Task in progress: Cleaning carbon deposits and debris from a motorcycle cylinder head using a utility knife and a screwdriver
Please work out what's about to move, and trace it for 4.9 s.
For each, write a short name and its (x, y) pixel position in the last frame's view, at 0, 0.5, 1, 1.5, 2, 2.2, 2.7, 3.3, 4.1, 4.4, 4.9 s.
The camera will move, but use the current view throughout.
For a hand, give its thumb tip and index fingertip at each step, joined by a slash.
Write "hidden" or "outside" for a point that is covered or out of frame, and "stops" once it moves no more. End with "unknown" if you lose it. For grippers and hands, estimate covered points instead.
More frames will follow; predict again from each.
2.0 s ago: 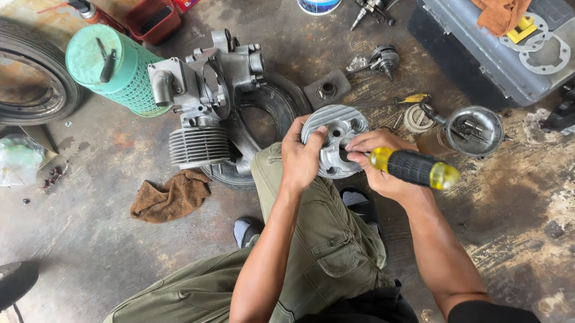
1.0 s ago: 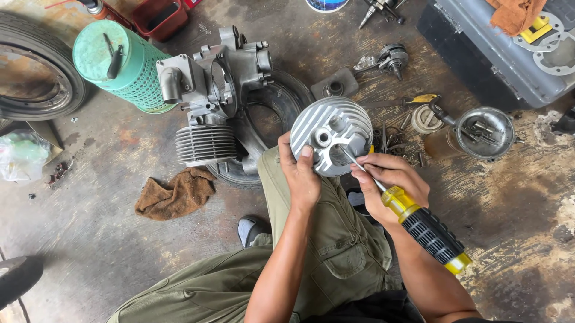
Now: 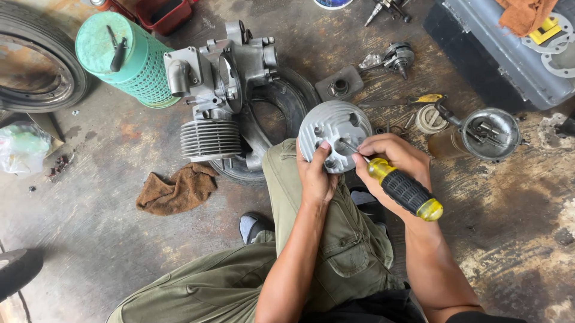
finned aluminum cylinder head: (335, 136) (332, 136) (333, 135) (332, 137) (330, 137) (328, 135) (335, 139) (337, 144) (357, 140) (372, 89) (352, 127)
yellow and black screwdriver: (392, 179) (389, 170) (389, 163) (388, 167) (385, 170) (381, 173) (406, 161) (452, 147) (430, 147) (474, 117) (422, 154)
left hand: (325, 142)/(314, 133) (321, 138)/(310, 135) (322, 139)/(311, 133) (321, 140)/(309, 132) (317, 139)/(307, 133) (317, 139)/(306, 132) (322, 142)/(312, 134) (324, 154)/(314, 134) (340, 144)/(333, 138) (366, 108)/(362, 85) (335, 121)/(330, 109)
right hand: (354, 153)/(362, 154) (366, 170)/(382, 151) (367, 163)/(399, 138) (362, 170)/(380, 152) (359, 167)/(393, 155) (355, 163)/(395, 164) (385, 166)/(402, 142) (427, 144)/(466, 121) (409, 149)/(419, 129) (454, 111)/(464, 107) (387, 159)/(410, 138)

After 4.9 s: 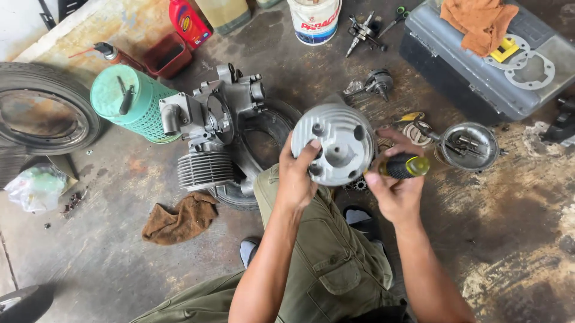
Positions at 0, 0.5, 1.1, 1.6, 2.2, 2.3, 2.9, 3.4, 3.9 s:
finned aluminum cylinder head: (333, 144) (340, 153) (343, 158) (338, 160) (334, 154) (335, 153) (338, 151) (333, 152) (333, 154)
yellow and black screwdriver: (398, 166) (405, 181) (407, 186) (399, 189) (394, 189) (395, 186) (400, 183) (395, 177) (399, 175)
left hand: (317, 141)/(312, 129) (317, 152)/(314, 131) (320, 166)/(317, 143) (319, 164)/(313, 149) (313, 152)/(313, 136) (313, 151)/(312, 136) (314, 146)/(314, 131) (312, 144)/(310, 137) (322, 154)/(313, 153)
right hand: (367, 172)/(385, 151) (365, 196)/(400, 171) (370, 199)/(395, 168) (363, 200)/(395, 176) (355, 191)/(387, 170) (356, 188)/(387, 168) (360, 180)/(392, 167) (366, 179)/(389, 168) (372, 180)/(385, 152)

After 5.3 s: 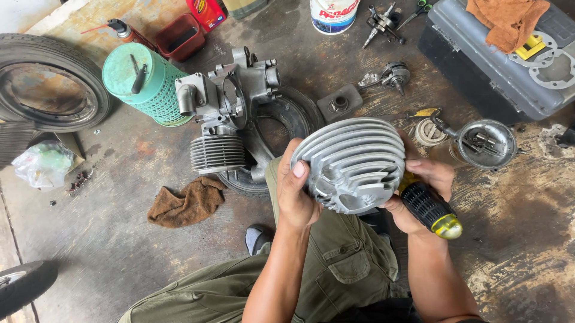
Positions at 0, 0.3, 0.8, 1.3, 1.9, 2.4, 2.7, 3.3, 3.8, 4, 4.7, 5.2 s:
finned aluminum cylinder head: (349, 165) (349, 163) (353, 157) (353, 146) (356, 144) (337, 132) (333, 134) (337, 141) (326, 141) (311, 141) (233, 158) (228, 159)
yellow and black screwdriver: (420, 198) (420, 202) (425, 212) (431, 190) (440, 179) (420, 137) (432, 151) (392, 194) hidden hidden hidden hidden
left hand: (303, 166)/(313, 159) (297, 158)/(314, 145) (295, 149)/(323, 131) (302, 142)/(325, 123) (305, 144)/(326, 124) (317, 152)/(335, 123) (317, 134)/(335, 127) (329, 145)/(336, 140) (317, 146)/(321, 142) (301, 146)/(305, 142) (223, 163)/(231, 155) (218, 164)/(227, 154)
right hand: (377, 193)/(406, 164) (375, 198)/(411, 168) (371, 206)/(405, 163) (388, 184)/(415, 135) (402, 174)/(420, 123) (379, 153)/(387, 98) (419, 153)/(424, 152) (391, 206)/(402, 194) (370, 169)/(378, 161) (347, 146)/(347, 135) (270, 131)/(269, 130) (265, 133)/(265, 127)

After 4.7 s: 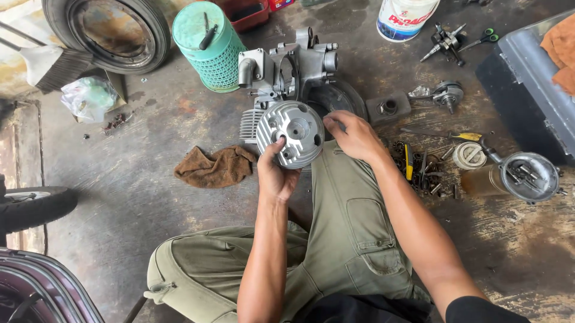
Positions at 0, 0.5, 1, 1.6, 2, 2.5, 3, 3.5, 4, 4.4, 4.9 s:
finned aluminum cylinder head: (290, 135) (285, 135) (291, 132) (476, 165) outside (572, 209) (563, 206) outside (569, 234) (539, 208) (524, 180)
left hand: (281, 137)/(287, 132) (277, 137)/(284, 130) (282, 135)/(288, 127) (438, 153)/(454, 152) (550, 196)/(558, 195) (535, 193)/(539, 187) (524, 194)/(529, 188) (527, 211)/(565, 200) (514, 212)/(540, 206) (490, 191)/(512, 184) (470, 169)/(507, 158)
right hand: (329, 118)/(325, 117) (324, 119)/(321, 113) (331, 126)/(330, 95) (479, 209)/(533, 156) (569, 263)/outside (567, 267)/outside (554, 270)/outside outside outside (551, 271)/outside (522, 243)/outside

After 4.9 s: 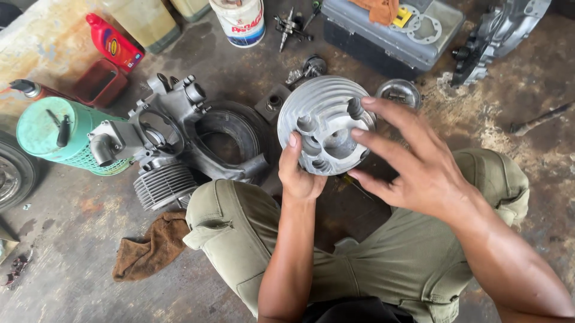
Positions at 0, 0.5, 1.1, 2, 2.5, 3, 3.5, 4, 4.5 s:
finned aluminum cylinder head: (326, 125) (329, 126) (330, 131) (295, 138) (298, 139) (311, 137) (293, 146) (300, 146) (312, 152)
yellow and black screwdriver: (349, 180) (349, 180) (349, 180) (349, 180) (345, 185) (362, 73) (235, 104) (109, 118) (193, 136)
left hand: (294, 137)/(314, 114) (304, 142)/(315, 115) (304, 155)/(310, 130) (297, 146)/(281, 142) (295, 148)/(290, 138) (273, 148)/(292, 121) (245, 155)/(281, 123) (258, 153)/(290, 125) (270, 145)/(309, 125)
right hand: (355, 169)/(356, 132) (355, 168)/(349, 141) (328, 171)/(356, 152) (363, 171)/(369, 169) (351, 204)/(357, 201) (391, 106)/(396, 96) (389, 121)/(389, 111) (352, 167)/(341, 153) (362, 168)/(335, 160)

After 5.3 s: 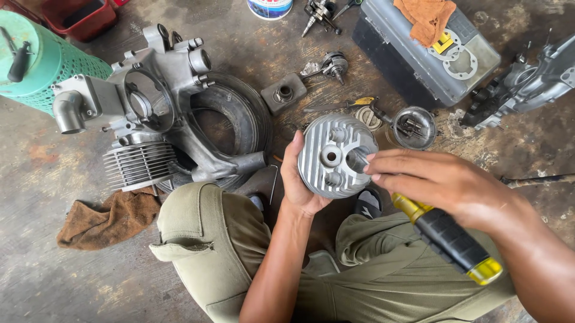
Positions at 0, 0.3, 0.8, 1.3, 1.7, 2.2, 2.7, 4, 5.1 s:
yellow and black screwdriver: (424, 217) (421, 225) (410, 231) (427, 216) (416, 232) (436, 180) (431, 183) (426, 202) (507, 156)
left hand: (295, 135)/(340, 130) (303, 144)/(338, 132) (298, 138)/(340, 130) (300, 151)/(331, 133) (295, 148)/(332, 128) (296, 161)/(327, 142) (292, 165)/(322, 143) (292, 157)/(320, 137) (282, 149)/(318, 128)
right hand: (397, 199)/(377, 183) (402, 212)/(379, 189) (390, 198)/(379, 188) (403, 208)/(384, 195) (387, 205)/(375, 188) (376, 180)/(382, 174) (373, 181)/(383, 175) (380, 184)/(377, 174) (433, 154)/(438, 146)

